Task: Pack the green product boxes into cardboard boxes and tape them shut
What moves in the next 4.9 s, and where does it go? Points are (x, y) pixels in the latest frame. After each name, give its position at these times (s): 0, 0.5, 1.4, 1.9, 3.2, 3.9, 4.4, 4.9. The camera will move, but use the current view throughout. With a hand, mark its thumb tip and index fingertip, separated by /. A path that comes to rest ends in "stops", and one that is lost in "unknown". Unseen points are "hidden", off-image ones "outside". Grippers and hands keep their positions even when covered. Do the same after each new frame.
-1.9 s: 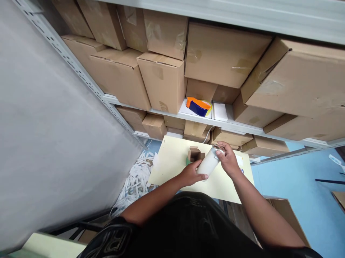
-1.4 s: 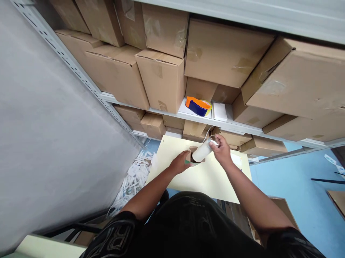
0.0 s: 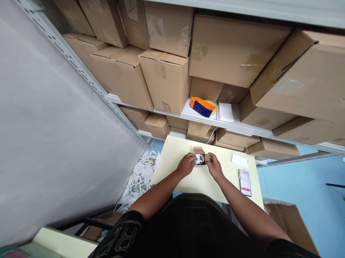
green product box: (199, 159) (199, 158) (199, 160) (199, 160) (177, 142) stops
left hand: (195, 162)/(198, 160) (195, 158)/(197, 148) (195, 165)/(199, 160) (194, 168)/(193, 156) (159, 169)/(160, 164) (159, 225)/(158, 217) outside outside
right hand: (206, 162)/(207, 154) (201, 167)/(199, 160) (203, 164)/(203, 161) (203, 166)/(203, 160) (187, 173)/(188, 171) (200, 186)/(199, 183) outside/(151, 251) outside

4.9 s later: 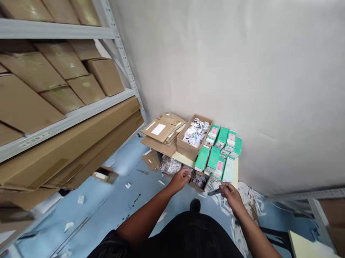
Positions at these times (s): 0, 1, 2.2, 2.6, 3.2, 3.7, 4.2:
small cardboard box with white label: (158, 130) (156, 129) (195, 143) (261, 230) outside outside outside
left hand: (190, 177)/(190, 172) (155, 133)/(153, 136) (176, 130)/(180, 129) (234, 190)/(242, 185) outside outside outside
right hand: (221, 186)/(221, 185) (177, 134)/(177, 136) (213, 158)/(215, 159) outside outside outside outside

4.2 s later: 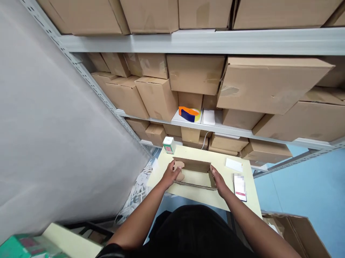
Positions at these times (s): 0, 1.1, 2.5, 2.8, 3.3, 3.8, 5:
orange and blue tape dispenser: (189, 114) (189, 114) (189, 114) (189, 114) (189, 114) (189, 114) (197, 139)
left hand: (180, 166)/(178, 159) (183, 170)/(186, 163) (183, 159)/(185, 159) (184, 159)/(186, 160) (183, 162)/(184, 159) (177, 169)/(176, 162) (179, 175)/(183, 174)

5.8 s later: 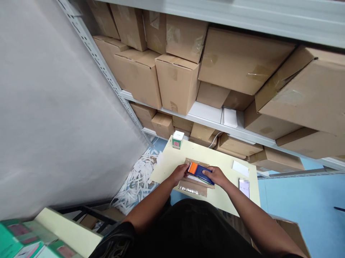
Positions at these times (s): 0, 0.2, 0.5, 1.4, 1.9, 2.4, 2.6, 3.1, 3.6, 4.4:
small cardboard box with white label: (196, 181) (196, 181) (195, 181) (197, 182) (200, 182) (202, 178) (202, 177) (202, 176) (201, 176) (198, 173)
orange and blue tape dispenser: (201, 173) (200, 173) (200, 173) (201, 174) (201, 174) (235, 184) (236, 185) (226, 190) (222, 180) (225, 183)
left hand: (189, 163)/(190, 170) (190, 163)/(191, 170) (191, 165)/(191, 170) (182, 168)/(183, 172) (192, 186)/(190, 166) (193, 185)/(191, 166) (192, 184)/(191, 166) (190, 179)/(191, 165) (190, 168)/(191, 166) (183, 172)/(184, 171)
right hand: (202, 171)/(205, 175) (202, 171)/(206, 175) (202, 172)/(206, 176) (202, 172)/(206, 176) (201, 172)/(205, 176) (236, 181)/(242, 187) (235, 183)/(242, 188) (227, 183)/(229, 193) (219, 182)/(221, 184) (210, 182)/(210, 182)

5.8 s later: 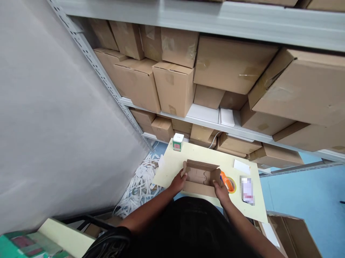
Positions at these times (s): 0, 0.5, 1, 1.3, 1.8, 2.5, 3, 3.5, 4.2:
small cardboard box with white label: (201, 178) (201, 178) (198, 192) (175, 216) outside outside outside outside outside
left hand: (187, 174)/(184, 168) (186, 177)/(185, 169) (182, 205)/(180, 196) (154, 255)/(151, 237) outside unknown
right hand: (214, 180)/(216, 176) (216, 182)/(217, 179) (213, 187)/(210, 184) (191, 204)/(189, 199) outside outside outside outside outside

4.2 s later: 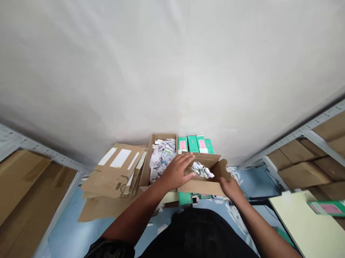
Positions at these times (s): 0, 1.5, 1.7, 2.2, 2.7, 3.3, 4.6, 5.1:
green product box: (327, 208) (327, 208) (327, 208) (328, 194) (332, 190) outside (320, 237) (315, 236)
small cardboard box with white label: (204, 176) outside outside outside outside outside (328, 239) (328, 245)
handful of crumpled paper: (202, 170) (336, 248) (337, 244) (332, 238) (332, 238) hidden hidden hidden
left hand: (192, 172)/(195, 157) outside outside/(342, 220) outside outside/(343, 179) outside (325, 220)/(317, 216) (337, 235)/(323, 227)
right hand: (220, 177)/(218, 178) outside outside outside outside outside outside outside

